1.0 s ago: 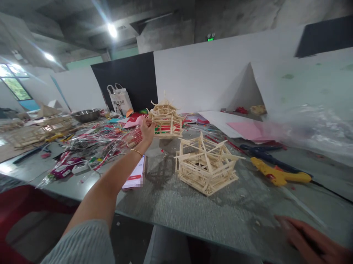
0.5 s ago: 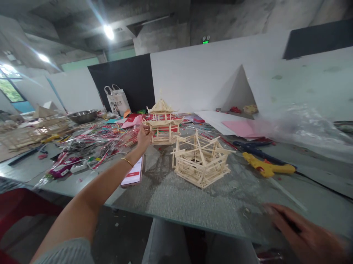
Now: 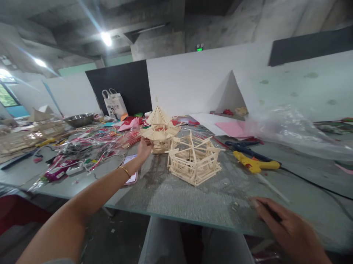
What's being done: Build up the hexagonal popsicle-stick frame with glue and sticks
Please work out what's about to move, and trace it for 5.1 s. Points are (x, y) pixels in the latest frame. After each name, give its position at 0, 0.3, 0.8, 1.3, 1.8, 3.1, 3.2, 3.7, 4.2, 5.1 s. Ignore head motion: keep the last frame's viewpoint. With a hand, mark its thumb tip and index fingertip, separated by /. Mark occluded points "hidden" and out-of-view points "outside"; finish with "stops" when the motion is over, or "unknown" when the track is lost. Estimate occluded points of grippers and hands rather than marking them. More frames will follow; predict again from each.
left hand: (154, 145)/(150, 140) (151, 149)/(149, 145) (169, 167)/(169, 162) (175, 169)/(175, 166) (174, 169)/(175, 166) unknown
right hand: (254, 205)/(248, 202) (254, 203)/(248, 202) (223, 174)/(223, 170) (218, 169)/(218, 168) (217, 168)/(218, 169) (220, 170)/(220, 167) (219, 169)/(220, 167) (220, 167)/(220, 168) (221, 167)/(221, 168) (226, 168)/(225, 165)

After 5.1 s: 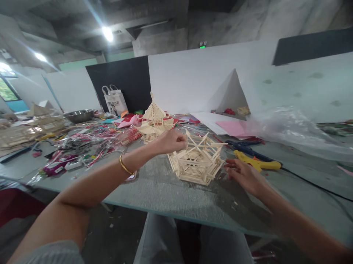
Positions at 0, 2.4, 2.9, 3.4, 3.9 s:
thin wooden stick: hidden (120, 137) (197, 163) (186, 161) (190, 170)
left hand: (185, 146)/(184, 148) (117, 148)/(115, 152) (178, 158)/(175, 158) (153, 159)/(154, 158) (169, 177)/(172, 171)

